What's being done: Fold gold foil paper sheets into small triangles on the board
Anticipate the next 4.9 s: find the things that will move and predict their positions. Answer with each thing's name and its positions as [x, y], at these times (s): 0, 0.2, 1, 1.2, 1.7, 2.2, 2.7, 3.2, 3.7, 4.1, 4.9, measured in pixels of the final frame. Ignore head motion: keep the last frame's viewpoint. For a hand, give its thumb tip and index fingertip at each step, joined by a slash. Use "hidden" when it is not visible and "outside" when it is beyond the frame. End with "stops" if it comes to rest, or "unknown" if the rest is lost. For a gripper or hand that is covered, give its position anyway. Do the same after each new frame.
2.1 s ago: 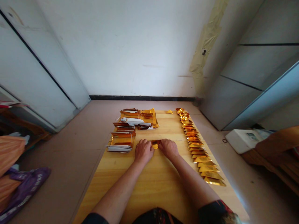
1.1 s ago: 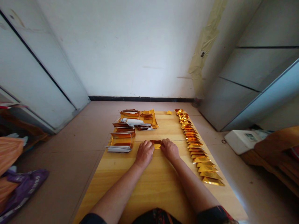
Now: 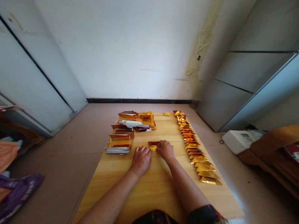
left hand: [149, 156]/[153, 154] [149, 155]/[153, 154] [148, 155]/[153, 150] [148, 155]/[153, 148] [152, 153]/[152, 154] [151, 154]/[151, 153] [150, 153]/[148, 148] [150, 153]/[151, 150] [149, 154]/[150, 152] [152, 154]/[151, 155] [153, 155]/[154, 156]
right hand: [160, 148]/[159, 147] [163, 147]/[160, 147] [160, 149]/[157, 148] [160, 150]/[158, 151] [162, 150]/[160, 150] [159, 149]/[159, 147] [158, 151]/[157, 151] [156, 153]/[157, 153] [158, 156]/[157, 155] [158, 155]/[159, 156] [160, 148]/[159, 148]

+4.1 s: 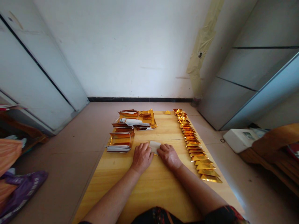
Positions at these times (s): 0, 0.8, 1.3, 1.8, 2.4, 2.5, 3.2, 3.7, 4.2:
left hand: [153, 152]/[151, 153] [153, 152]/[155, 154] [151, 152]/[155, 150] [150, 153]/[155, 146] [150, 156]/[153, 155] [150, 157]/[154, 155] [148, 158]/[151, 157] [150, 157]/[153, 150] [150, 156]/[150, 154]
right hand: [158, 153]/[159, 154] [161, 146]/[160, 146] [160, 147]/[158, 144] [160, 147]/[158, 144] [160, 146]/[158, 143] [161, 146]/[157, 142] [160, 149]/[156, 147] [160, 146]/[157, 146] [160, 149]/[156, 150]

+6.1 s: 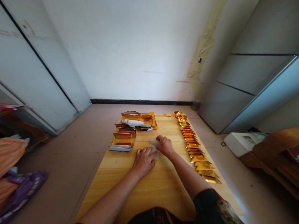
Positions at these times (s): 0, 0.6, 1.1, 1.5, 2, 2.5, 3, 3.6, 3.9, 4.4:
right hand: [159, 145]/[157, 140] [155, 147]/[154, 147] [156, 153]/[153, 149] [158, 153]/[155, 150] [159, 155]/[154, 151] [161, 155]/[157, 153] [157, 157]/[157, 157] [157, 158]/[156, 156] [156, 157]/[156, 157] [156, 153]/[157, 155]

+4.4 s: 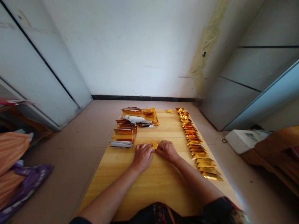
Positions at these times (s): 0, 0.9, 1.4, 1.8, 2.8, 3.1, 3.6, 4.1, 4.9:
right hand: [157, 149]/[158, 151] [157, 149]/[158, 150] [158, 149]/[158, 149] [162, 149]/[158, 148] [158, 153]/[156, 154] [156, 155]/[156, 155] [155, 152]/[156, 154] [155, 152]/[156, 153] [155, 148]/[157, 149]

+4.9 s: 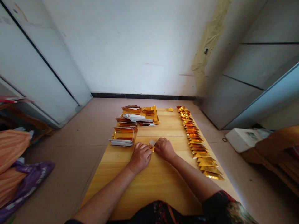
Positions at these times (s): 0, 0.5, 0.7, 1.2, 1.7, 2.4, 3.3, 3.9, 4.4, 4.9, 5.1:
right hand: [156, 146]/[157, 148] [156, 146]/[156, 147] [156, 146]/[157, 148] [161, 146]/[159, 147] [160, 146]/[158, 145] [158, 153]/[157, 154] [157, 153]/[157, 151] [156, 152]/[157, 151] [155, 148]/[156, 150] stops

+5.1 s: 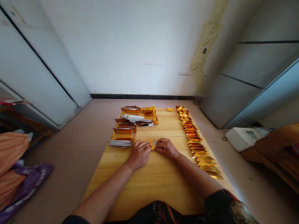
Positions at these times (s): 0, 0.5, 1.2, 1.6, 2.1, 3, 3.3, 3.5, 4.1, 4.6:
right hand: [155, 149]/[155, 150] [154, 146]/[156, 148] [153, 146]/[155, 146] [154, 146]/[155, 146] [156, 146]/[157, 146] [158, 145]/[154, 144] [158, 147]/[156, 148] [159, 148]/[156, 149] [162, 148]/[159, 148] [163, 149]/[159, 150]

